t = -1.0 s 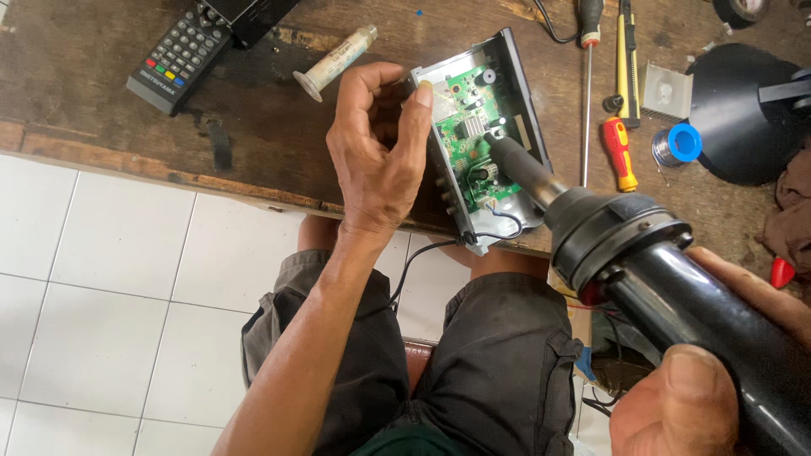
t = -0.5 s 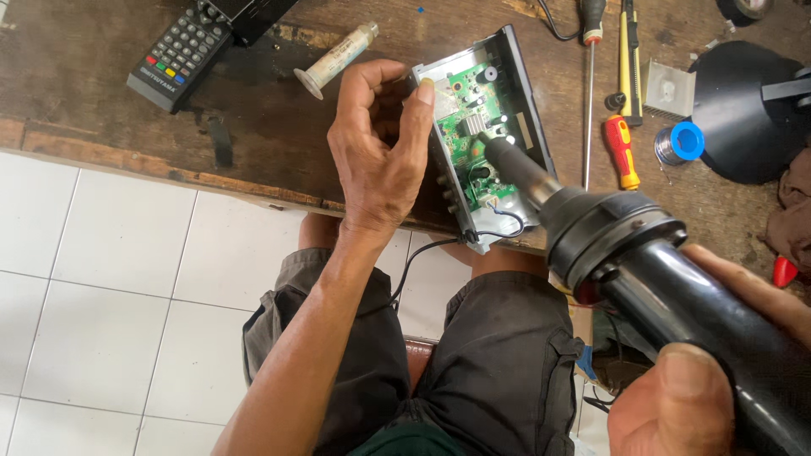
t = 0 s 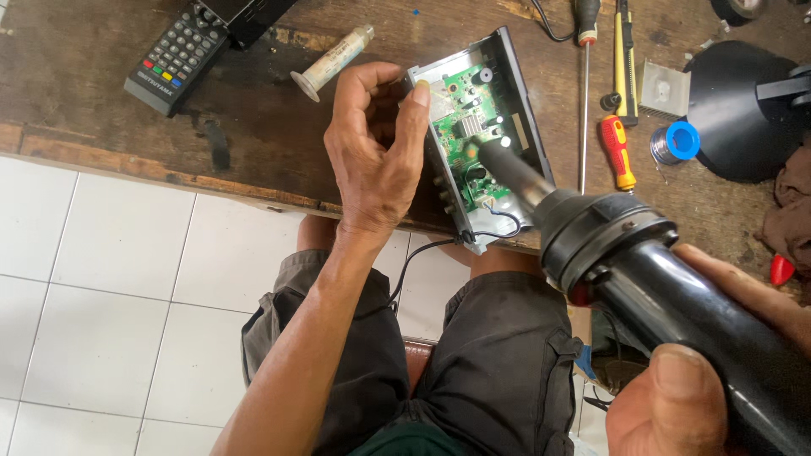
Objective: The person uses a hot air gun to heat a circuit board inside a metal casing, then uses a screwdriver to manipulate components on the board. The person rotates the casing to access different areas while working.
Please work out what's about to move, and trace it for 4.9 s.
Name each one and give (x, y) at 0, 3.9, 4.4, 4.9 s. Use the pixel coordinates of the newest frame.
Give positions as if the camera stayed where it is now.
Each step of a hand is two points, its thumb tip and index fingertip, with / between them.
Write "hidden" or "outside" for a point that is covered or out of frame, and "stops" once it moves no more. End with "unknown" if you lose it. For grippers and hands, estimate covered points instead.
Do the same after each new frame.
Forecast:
open metal casing with green circuit board: (479, 138) (466, 156) (471, 166) (467, 136)
left hand: (421, 98)/(402, 82) (415, 151)/(409, 112) (470, 271)/(381, 170) (424, 224)/(397, 110)

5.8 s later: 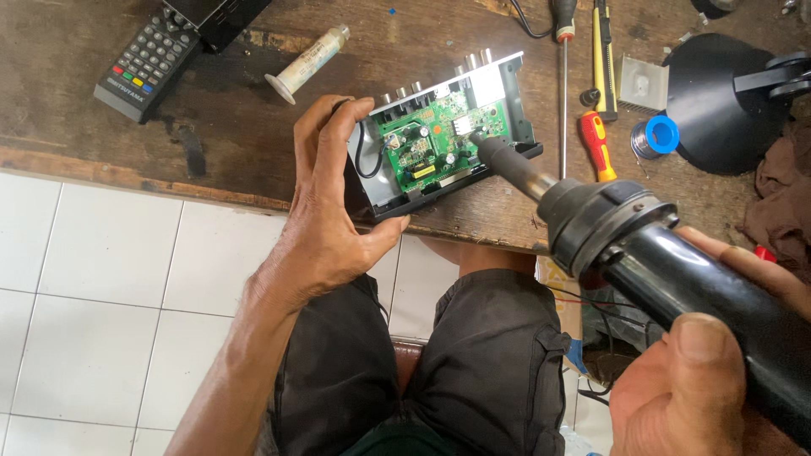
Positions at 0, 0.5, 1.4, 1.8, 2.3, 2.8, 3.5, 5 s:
right hand: (699, 330)/(733, 260) (691, 328)/(732, 259) (690, 329)/(727, 260) (684, 329)/(720, 260) (680, 329)/(724, 264) (681, 332)/(717, 262) (680, 335)/(712, 263) (684, 319)/(721, 253)

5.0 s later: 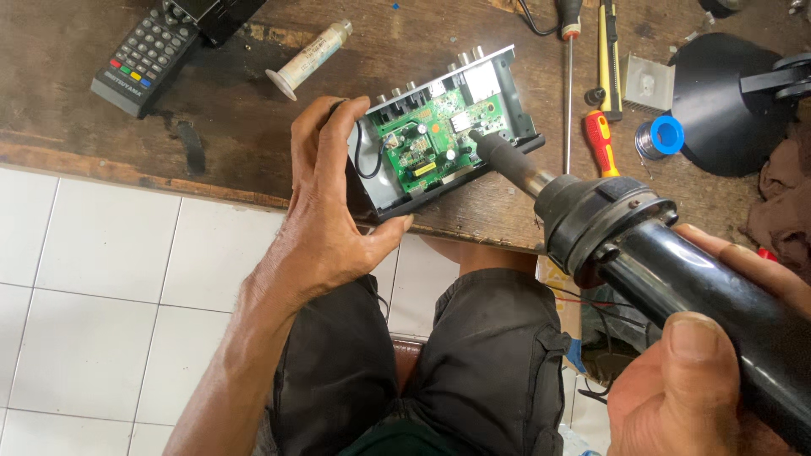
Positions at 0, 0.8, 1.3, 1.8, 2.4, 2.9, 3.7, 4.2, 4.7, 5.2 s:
black hot air gun: (629, 244) (638, 216) (634, 220) stops
right hand: (695, 326)/(732, 258) (717, 284)/(742, 206) (714, 288)/(744, 211) (711, 296)/(745, 216) (708, 298)/(746, 219) (708, 303)/(746, 222) (706, 299)/(745, 217) (710, 300)/(745, 220) (706, 305)/(747, 225) (709, 301)/(742, 220)

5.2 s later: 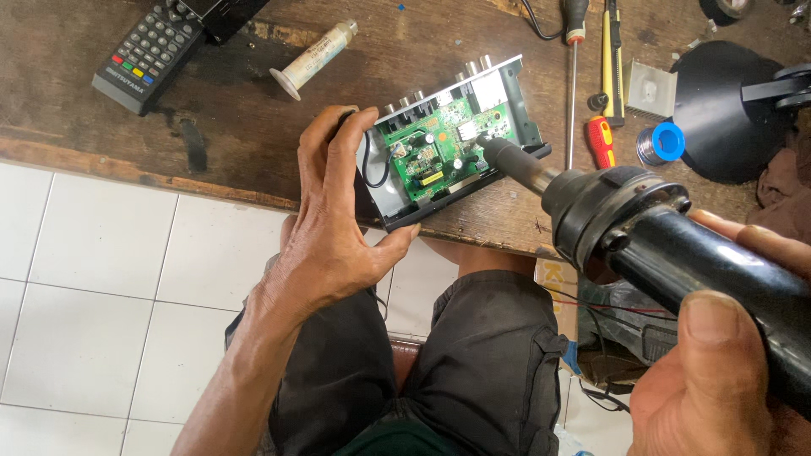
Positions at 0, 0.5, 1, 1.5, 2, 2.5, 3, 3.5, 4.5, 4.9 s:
black hot air gun: (641, 234) (641, 234) (662, 236) (686, 241) (667, 236) (719, 207) (688, 217) (683, 206) (652, 199) (645, 202)
white flux syringe tube: (314, 58) (314, 58) (314, 58) (314, 58) (313, 23) (321, 38) stops
red and yellow screwdriver: (603, 148) (603, 148) (603, 148) (603, 148) (603, 148) (603, 148) (581, 144) (564, 286) (366, 188) (413, 133)
left hand: (414, 236)/(375, 124) (412, 239)/(376, 124) (414, 234)/(371, 121) (314, 98)/(302, 58) (307, 61)/(300, 29) (574, 302)/(577, 297) (632, 240)/(664, 241) (546, 307)/(553, 294) (413, 205)/(405, 169) (438, 158)/(448, 123)
right hand: (713, 315)/(745, 234) (707, 316)/(745, 233) (765, 318)/(780, 238) outside/(803, 244) (786, 317)/(783, 242) outside outside (802, 262)/(808, 199) (749, 253)/(771, 179) (743, 262)/(765, 183)

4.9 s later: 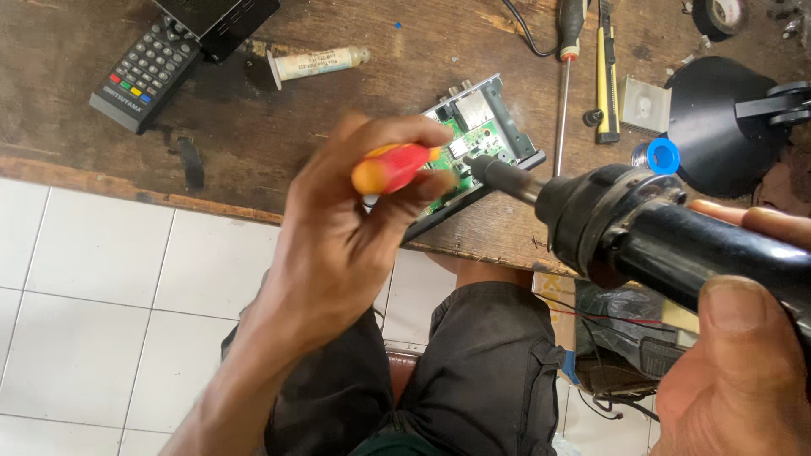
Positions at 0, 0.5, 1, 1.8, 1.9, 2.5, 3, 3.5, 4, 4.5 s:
black hot air gun: (636, 231) (637, 230) (637, 230) (635, 227) (638, 220) (629, 218) stops
red and yellow screwdriver: (405, 165) (459, 111) (469, 114) (474, 110) stops
left hand: (432, 185)/(442, 152) (492, 135)/(464, 125) (494, 143)/(467, 126) (498, 139)/(475, 117) stops
right hand: (732, 298)/(754, 214) (733, 294)/(753, 216) (731, 295)/(750, 217) (721, 290)/(747, 211) (723, 277)/(750, 201) (712, 267)/(749, 187) stops

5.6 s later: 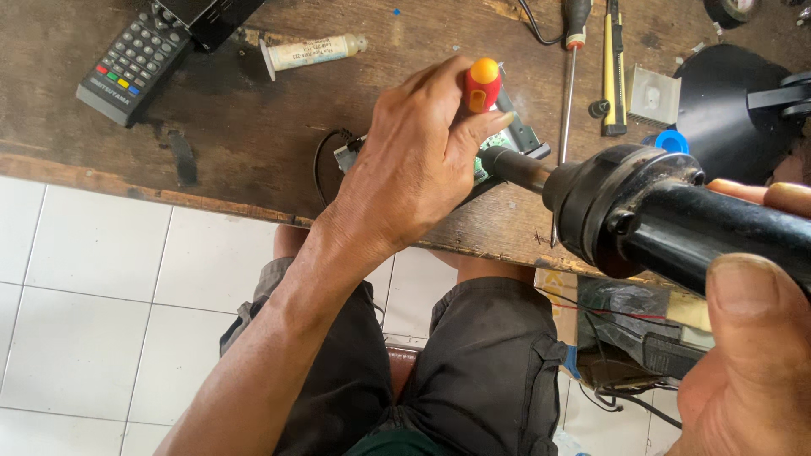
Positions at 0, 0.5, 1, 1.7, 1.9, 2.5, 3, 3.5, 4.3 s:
black hot air gun: (649, 217) (649, 213) (644, 213) (643, 214) (641, 218) (641, 220) (762, 249) outside (712, 116)
left hand: (506, 123)/(469, 121) (507, 127)/(484, 112) (505, 128)/(478, 115) (504, 129)/(483, 108) (504, 128)/(478, 115) (505, 129)/(482, 111) (502, 128)/(470, 124) (494, 120)/(465, 127) (513, 124)/(482, 115)
right hand: (740, 274)/(774, 192) (738, 273)/(772, 192) (732, 273)/(769, 190) (729, 272)/(763, 188) (730, 277)/(763, 189) (734, 280)/(765, 192) outside outside (756, 221)/(692, 208)

